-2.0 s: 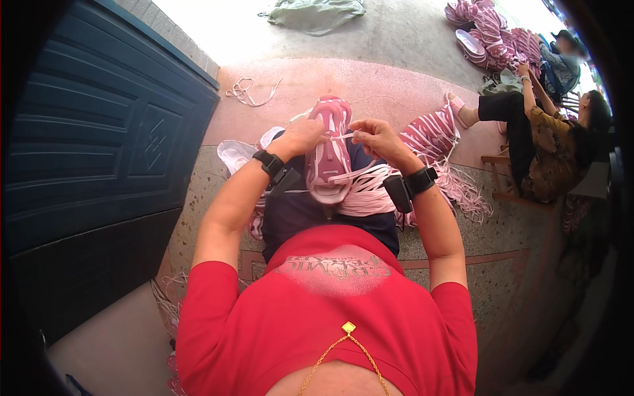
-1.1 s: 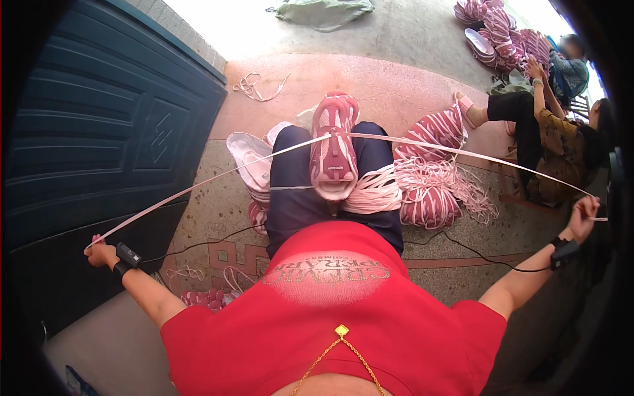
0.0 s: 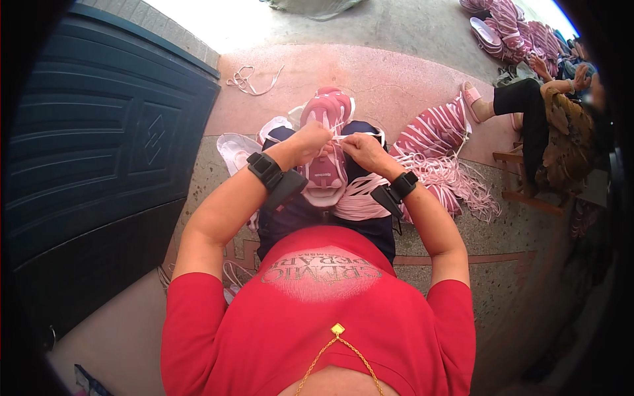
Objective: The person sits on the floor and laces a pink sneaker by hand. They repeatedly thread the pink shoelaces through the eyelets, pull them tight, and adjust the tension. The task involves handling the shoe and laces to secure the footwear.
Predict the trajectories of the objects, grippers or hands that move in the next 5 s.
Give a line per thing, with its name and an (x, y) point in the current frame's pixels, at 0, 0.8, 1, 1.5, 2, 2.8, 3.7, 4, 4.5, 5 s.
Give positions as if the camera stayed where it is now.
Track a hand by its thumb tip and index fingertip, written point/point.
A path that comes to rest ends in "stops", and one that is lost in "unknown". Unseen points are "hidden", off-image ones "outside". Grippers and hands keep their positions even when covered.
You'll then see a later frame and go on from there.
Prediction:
pale pink shoelace: (337, 137) (328, 124) (328, 132) (334, 131) (320, 141) (316, 124) (312, 132) (319, 138) (320, 138) (311, 131)
left hand: (332, 134)/(332, 138) (323, 130)/(324, 129) (316, 125)/(319, 119) (334, 140)/(324, 140) (285, 141)/(290, 140) (309, 133)/(304, 133) (305, 141)/(306, 139) (313, 152)/(316, 142) (318, 134)/(322, 136) (304, 140)/(307, 134)
right hand: (343, 145)/(345, 148) (333, 127)/(337, 124) (332, 143)/(336, 138) (338, 143)/(338, 140) (292, 210)/(286, 211) (322, 122)/(329, 128) (313, 142)/(316, 142) (322, 158)/(329, 156) (332, 124)/(322, 128) (312, 131)/(306, 127)

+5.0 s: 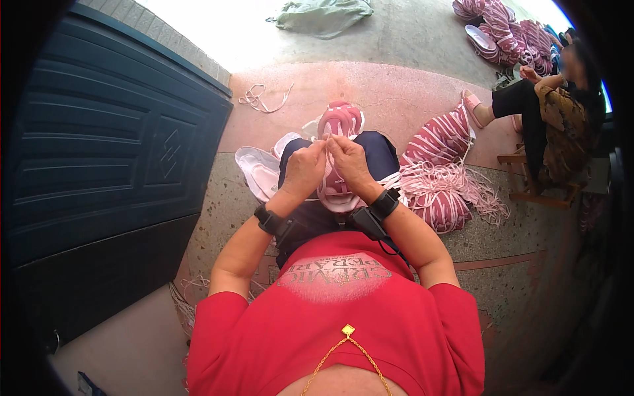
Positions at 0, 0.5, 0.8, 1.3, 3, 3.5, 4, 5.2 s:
pink sneaker upper: (332, 173) (334, 166) (339, 164) (340, 165) (343, 168) (340, 166) (341, 161) (337, 168)
pale pink shoelace: (328, 140) (329, 145) (342, 145) (347, 145) hidden (354, 137) (332, 149) (335, 145)
left hand: (322, 148)/(324, 143) (319, 137)/(320, 133) (329, 146)/(327, 138) (328, 147)/(329, 141) (349, 138)/(348, 134) (353, 135)/(357, 131) (116, 157)/(116, 166) (332, 141)/(326, 140)
right hand: (329, 140)/(323, 137) (338, 149)/(332, 149) (366, 151)/(356, 157) (371, 161)/(364, 167) unknown

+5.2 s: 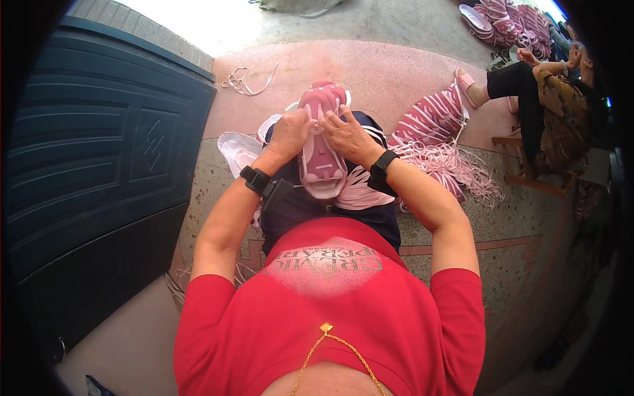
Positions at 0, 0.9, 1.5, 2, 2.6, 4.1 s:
left hand: (314, 123)/(308, 123) (299, 133)/(296, 133) (303, 136)/(300, 135) (311, 147)/(302, 136) (302, 148)/(302, 139) (303, 111)/(297, 115)
right hand: (329, 136)/(323, 126) outside outside outside (333, 139)/(339, 130) (582, 82)/(578, 76)

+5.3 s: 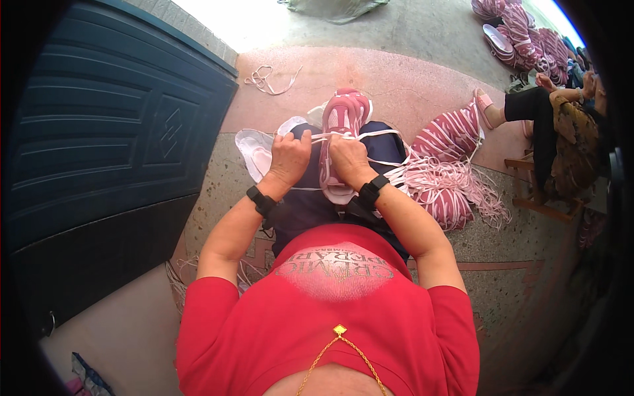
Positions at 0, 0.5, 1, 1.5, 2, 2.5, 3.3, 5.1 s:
pink sneaker upper: (333, 153) (344, 155) stops
pale pink shoelace: (328, 136) (346, 135) stops
left hand: (305, 144)/(307, 135) (331, 128)/(327, 126) (191, 78)/(196, 83) (269, 98)/(275, 108) (341, 159)/(337, 144) (339, 152)/(336, 149) (327, 146)/(323, 143) (327, 129)/(326, 126)

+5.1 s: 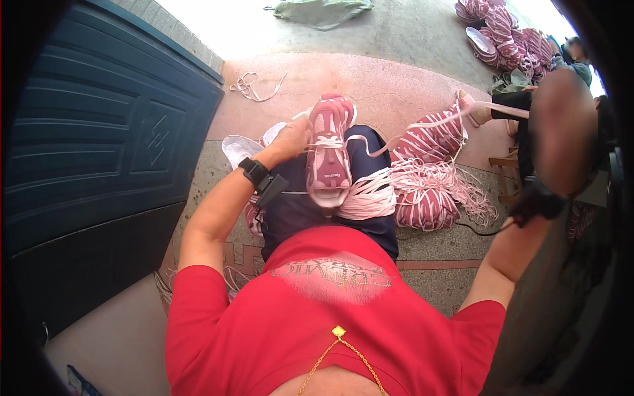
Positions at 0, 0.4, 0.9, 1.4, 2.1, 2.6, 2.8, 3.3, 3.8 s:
left hand: (312, 134)/(311, 131) (309, 148)/(306, 148) (300, 132)/(297, 130) (229, 82)/(229, 95) (307, 137)/(311, 146) (304, 156)/(304, 157) (302, 154)/(300, 154) (304, 155)/(304, 157) (316, 163)/(307, 157)
right hand: (515, 75)/(509, 84) (321, 158)/(326, 157) (523, 93)/(520, 106) (593, 107)/(593, 107) (354, 151)/(355, 154) (346, 152)/(346, 150) (346, 151)/(351, 150) (345, 151)/(350, 151) (342, 157)/(349, 156)

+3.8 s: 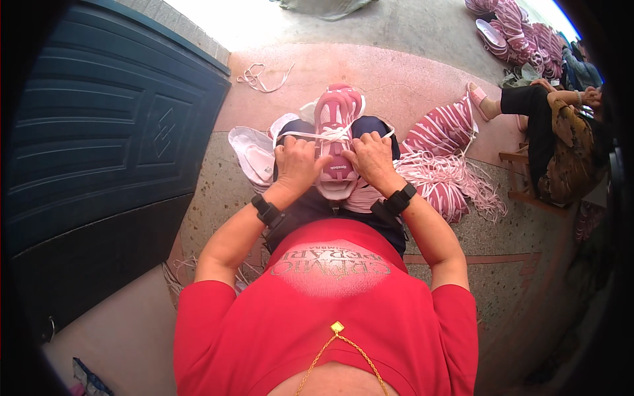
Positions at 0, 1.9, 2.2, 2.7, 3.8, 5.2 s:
pale pink shoelace: (335, 135) (332, 137) (331, 139) (335, 137) (336, 150) (334, 137)
left hand: (323, 155)/(314, 148) (309, 134)/(310, 122) (311, 131)/(314, 123) (297, 87)/(305, 99) (327, 102)/(331, 99) (303, 133)/(309, 127)
right hand: (349, 148)/(357, 147) (323, 154)/(330, 153) (395, 121)/(406, 135) unknown

